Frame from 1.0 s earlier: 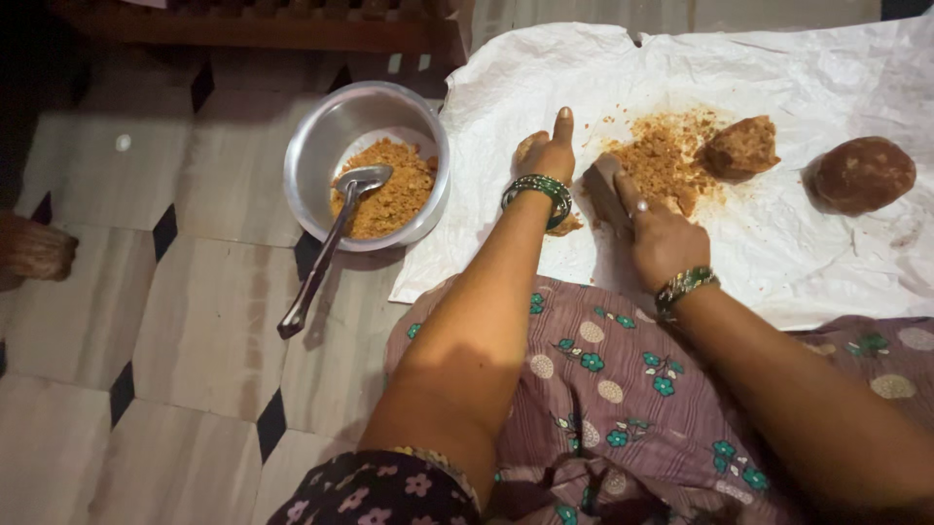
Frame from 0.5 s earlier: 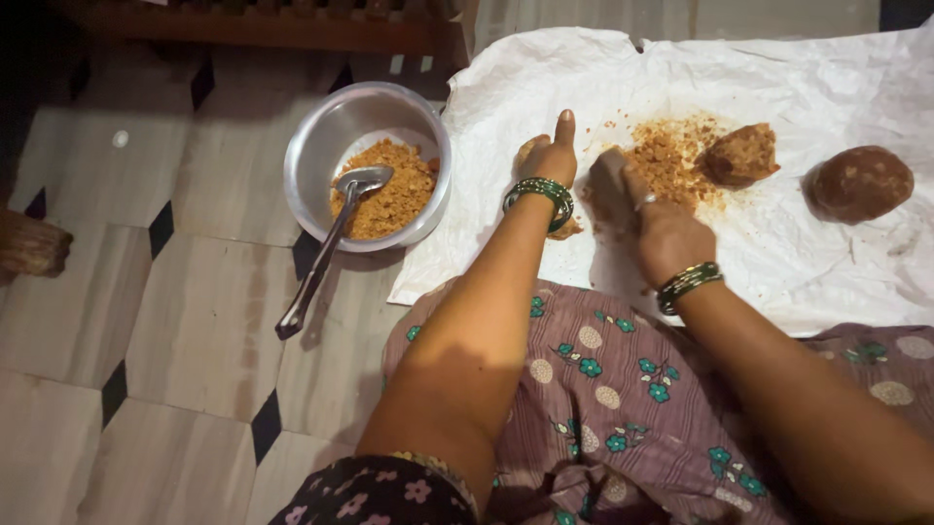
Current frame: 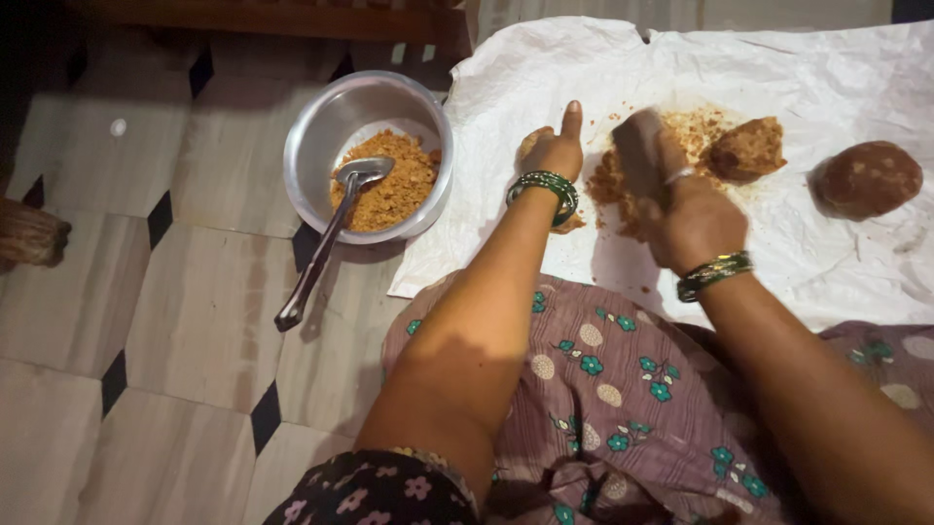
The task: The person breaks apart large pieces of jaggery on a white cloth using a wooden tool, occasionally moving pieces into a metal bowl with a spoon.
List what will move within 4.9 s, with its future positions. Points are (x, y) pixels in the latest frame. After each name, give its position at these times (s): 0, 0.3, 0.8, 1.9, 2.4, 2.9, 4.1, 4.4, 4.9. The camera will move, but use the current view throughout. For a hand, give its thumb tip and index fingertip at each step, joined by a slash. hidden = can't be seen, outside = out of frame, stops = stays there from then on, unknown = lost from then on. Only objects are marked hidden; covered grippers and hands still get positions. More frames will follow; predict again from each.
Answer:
dark brown rectangular pounding block: (645, 175) (660, 198) (670, 181) (655, 155) (645, 194) (653, 202) (687, 174) (677, 191) (683, 178)
left hand: (573, 107)/(548, 137) (579, 114)/(568, 158) (586, 113)/(576, 159) (589, 117)/(576, 162) (592, 117)/(576, 158) (599, 117)/(583, 161) (608, 124)/(586, 163) stops
right hand: (649, 208)/(669, 141) (654, 212)/(676, 142) (666, 195)/(689, 125) (652, 176)/(692, 102) (655, 196)/(692, 135) (660, 203)/(702, 164) (681, 188)/(718, 116) (675, 203)/(702, 134) (682, 191)/(714, 123)

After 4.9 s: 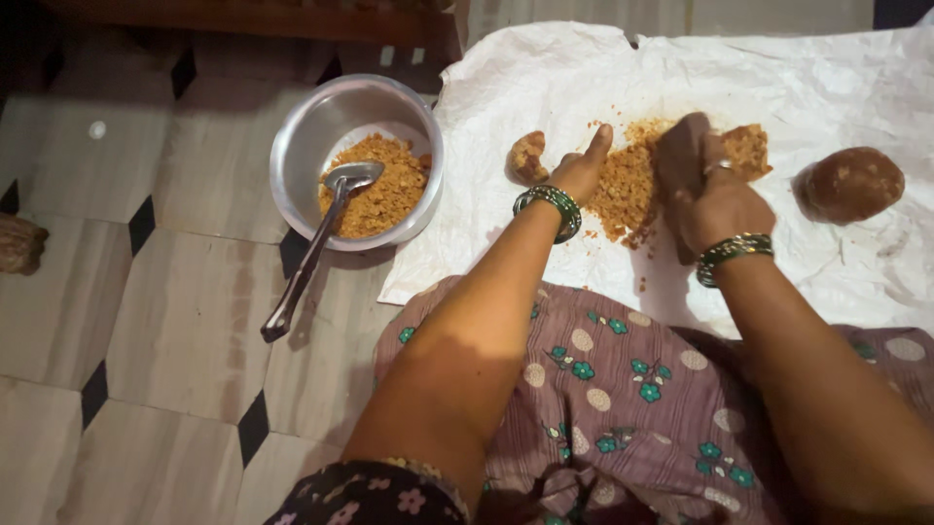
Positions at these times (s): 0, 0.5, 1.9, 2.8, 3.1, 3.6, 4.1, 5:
dark brown rectangular pounding block: (682, 182) (671, 185) (653, 212) (636, 202) (645, 202) (668, 211) (675, 203) (707, 168)
left hand: (608, 124)/(583, 164) (603, 118)/(586, 161) (606, 117)/(582, 158) (598, 117)/(581, 159) (603, 118)/(582, 159) (601, 121)/(581, 160) (596, 121)/(573, 163) (598, 206)/(603, 197)
right hand: (681, 195)/(715, 127) (675, 207)/(697, 142) (660, 215)/(671, 153) (648, 216)/(646, 166) (658, 213)/(660, 156) (664, 208)/(679, 156) (677, 209)/(692, 142) (730, 149)/(713, 160)

